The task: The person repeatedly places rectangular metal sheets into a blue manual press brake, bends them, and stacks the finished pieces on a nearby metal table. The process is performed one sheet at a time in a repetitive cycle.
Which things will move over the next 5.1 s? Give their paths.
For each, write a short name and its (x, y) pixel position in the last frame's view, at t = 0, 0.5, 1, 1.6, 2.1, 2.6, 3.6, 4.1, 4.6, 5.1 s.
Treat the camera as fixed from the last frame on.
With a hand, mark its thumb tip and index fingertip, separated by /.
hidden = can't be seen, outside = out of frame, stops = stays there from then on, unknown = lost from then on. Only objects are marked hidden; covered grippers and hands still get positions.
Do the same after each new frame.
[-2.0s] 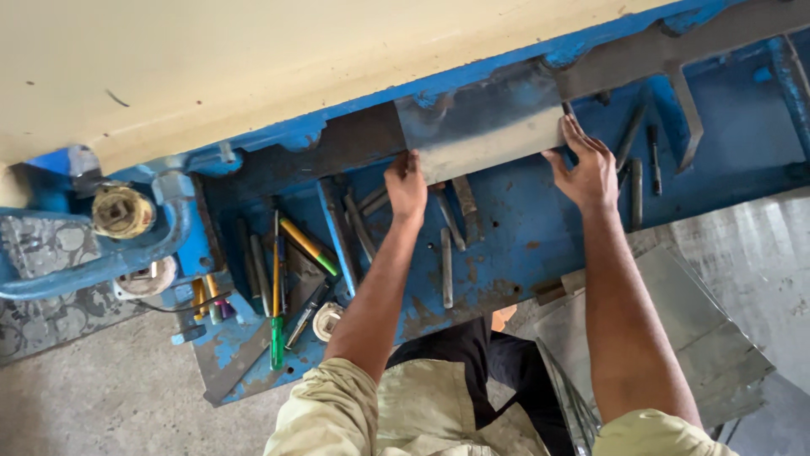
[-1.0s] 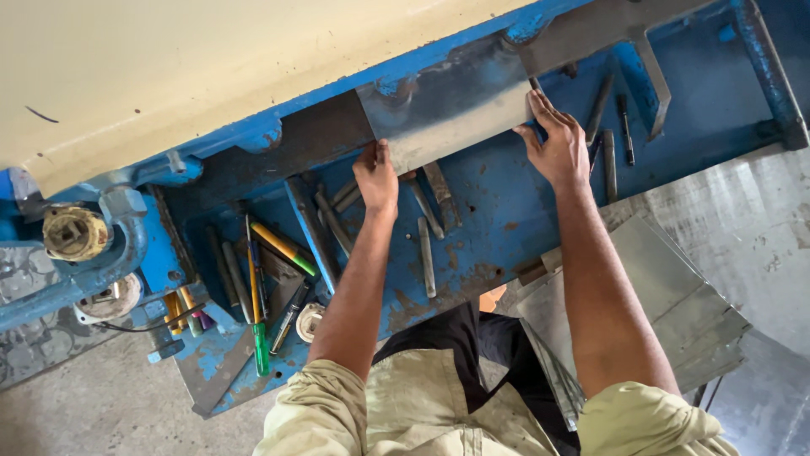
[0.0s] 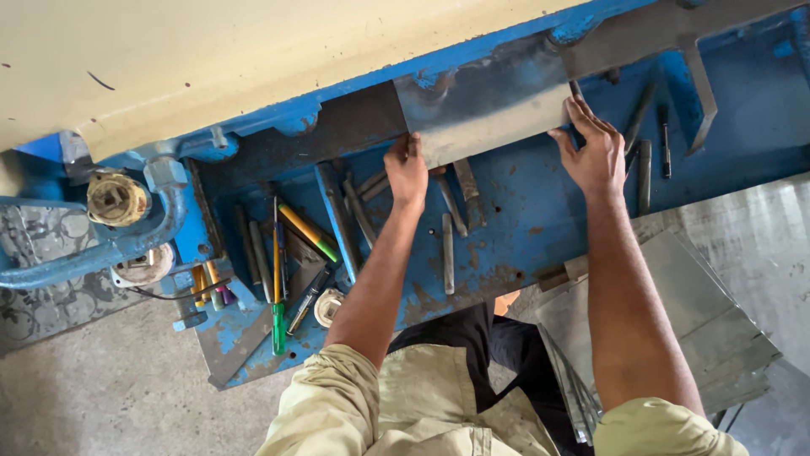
rectangular metal sheet: (487, 105) (482, 106) (484, 106) (474, 106) (475, 109) (469, 110) (570, 264) (751, 418) (754, 405) (754, 405)
rectangular metal sheet: (681, 314) (681, 314) (681, 314) (681, 314) (681, 314) (681, 314) (681, 314) (681, 314) (655, 333) (665, 369)
left hand: (415, 133)/(427, 131) (413, 134)/(424, 137) (414, 136)/(423, 133) (413, 134)/(424, 141) (414, 132)/(421, 153) (413, 133)/(422, 145) (522, 288)/(527, 285) (572, 281)/(576, 245) (579, 298)/(573, 256) (583, 338)/(565, 314)
right hand: (551, 131)/(571, 96) (549, 131)/(569, 98) (550, 134)/(570, 99) (551, 132)/(571, 99) (555, 135)/(576, 104) (556, 137)/(577, 102) (699, 403)/(661, 366) outside (631, 415)/(651, 404) (665, 443)/(681, 439)

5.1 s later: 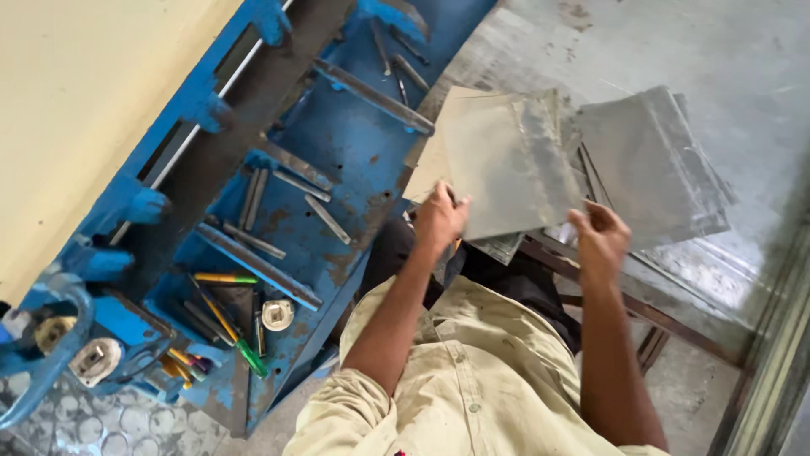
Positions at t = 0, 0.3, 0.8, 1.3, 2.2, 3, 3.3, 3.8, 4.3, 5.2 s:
rectangular metal sheet: (506, 165) (530, 203) (409, 205) (268, 138) (230, 109) (227, 105) (231, 109) (234, 108) stops
left hand: (470, 200)/(452, 198) (512, 275)/(504, 273) (364, 235)/(360, 229) (281, 191)/(288, 188) (249, 169)/(257, 174) (251, 170)/(260, 175) stops
right hand: (573, 214)/(586, 203) (583, 219)/(589, 214) (480, 155)/(481, 165) (352, 166)/(322, 118) (325, 106)/(306, 70) (320, 95)/(306, 70) (321, 98)/(307, 72) (323, 98)/(310, 71) stops

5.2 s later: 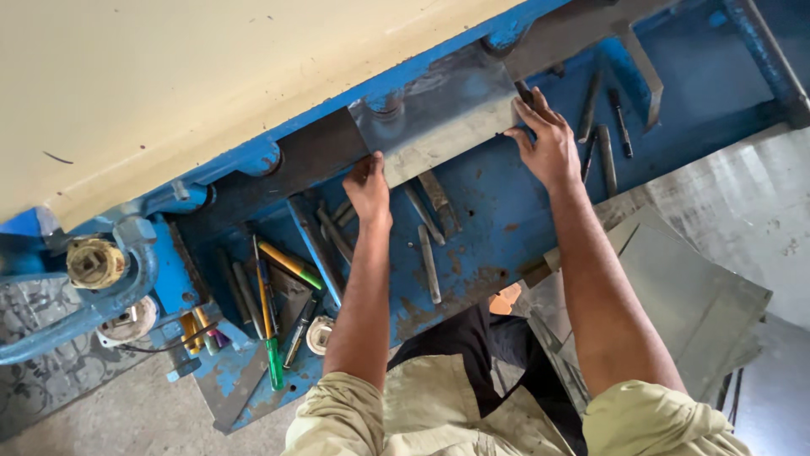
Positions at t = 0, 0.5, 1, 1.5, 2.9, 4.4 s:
rectangular metal sheet: (437, 118) (437, 119) (426, 108) (520, 252) (787, 354) (787, 354)
rectangular metal sheet: (677, 301) (677, 301) (677, 301) (677, 301) (641, 332) (432, 94)
left hand: (378, 155)/(382, 160) (378, 157)/(383, 165) (395, 173)/(396, 165) (471, 296)/(480, 290) (510, 259)/(492, 209) (378, 140)/(387, 137)
right hand: (507, 132)/(517, 98) (507, 135)/(518, 99) (510, 145)/(529, 112) (661, 366)/(647, 338) (742, 374)/(728, 383) (498, 115)/(509, 78)

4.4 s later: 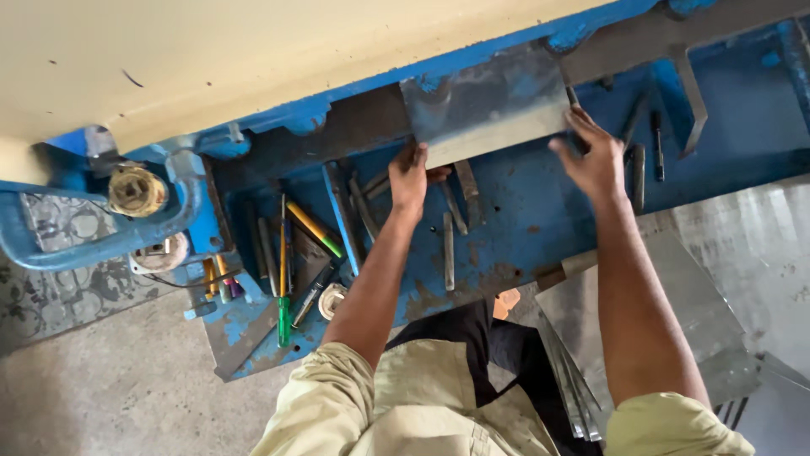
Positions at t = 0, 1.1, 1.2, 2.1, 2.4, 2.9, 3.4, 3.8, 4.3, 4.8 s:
rectangular metal sheet: (487, 108) (484, 107) (482, 108) (483, 107) (489, 107) (486, 107) (483, 109) (481, 110) (470, 99) (516, 262)
left hand: (423, 143)/(431, 141) (425, 140)/(428, 138) (422, 142)/(419, 135) (425, 141)/(428, 141) (428, 141)/(432, 141) (427, 142)/(434, 142) (427, 145)/(432, 145) (428, 144)/(436, 142) (434, 168)/(438, 170) (467, 288)/(474, 288)
right hand: (548, 142)/(568, 108) (563, 125)/(576, 102) (562, 125)/(576, 102) (562, 125)/(575, 102) (566, 126)/(579, 103) (562, 127)/(576, 104) (559, 132)/(571, 112) (560, 134)/(574, 113) (574, 142)/(584, 129) (626, 355)/(624, 346)

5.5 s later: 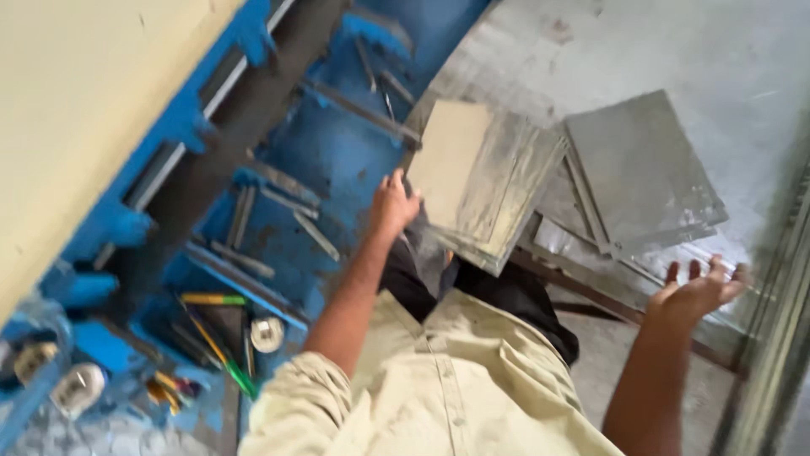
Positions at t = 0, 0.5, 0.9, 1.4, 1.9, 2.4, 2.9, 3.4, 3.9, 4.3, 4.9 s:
rectangular metal sheet: (466, 171) (480, 180) (351, 185) (214, 204) (206, 203) (243, 156) stops
left hand: (419, 191)/(399, 166) (444, 180)/(443, 193) (331, 227)/(339, 246) (271, 233)/(269, 236) (214, 257)/(191, 268) (225, 209)/(226, 212) (221, 200)/(227, 200) (223, 201)/(227, 200) (226, 202)/(233, 201) stops
right hand: (709, 257)/(736, 262) (597, 234)/(610, 220) (415, 306)/(405, 294) (319, 221)/(296, 195) (289, 178)/(263, 167) (301, 135)/(283, 115) (304, 116)/(283, 104) stops

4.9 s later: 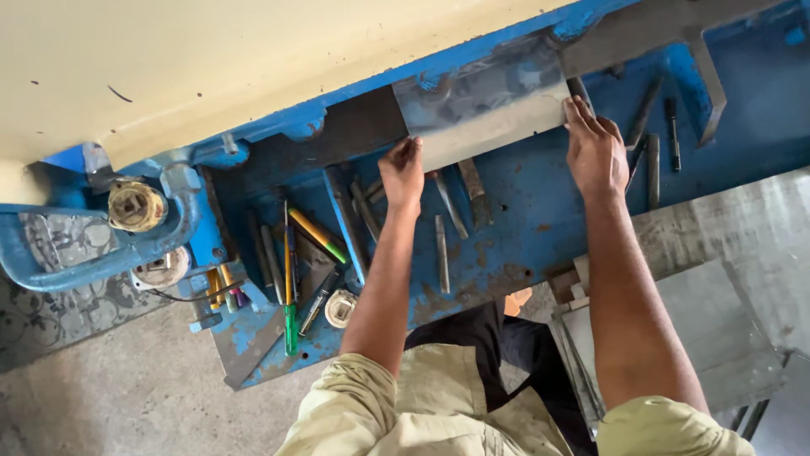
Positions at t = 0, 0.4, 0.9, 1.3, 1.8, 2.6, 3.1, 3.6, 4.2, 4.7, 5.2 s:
rectangular metal sheet: (482, 108) (480, 108) (481, 106) (480, 106) (476, 100) (557, 323) outside outside stops
rectangular metal sheet: (694, 336) (694, 336) (694, 336) (694, 336) (694, 336) (694, 336) (694, 336) (669, 337) (649, 382) (466, 205) (457, 144)
left hand: (418, 140)/(420, 140) (420, 139)/(425, 139) (420, 139)/(426, 144) (420, 141)/(426, 150) (418, 139)/(425, 149) (494, 311)/(494, 314) (627, 297)/(629, 262) (648, 287)/(627, 264) (608, 333)/(593, 332) (426, 215)/(433, 220) (388, 204)/(384, 206)
right hand: (575, 127)/(569, 98) (576, 128)/(570, 100) (577, 128)/(570, 100) (577, 128)/(571, 99) (573, 145)/(571, 104) (641, 408)/(640, 392) outside outside (744, 415)/outside (639, 375)/(676, 362) (537, 243)/(557, 204)

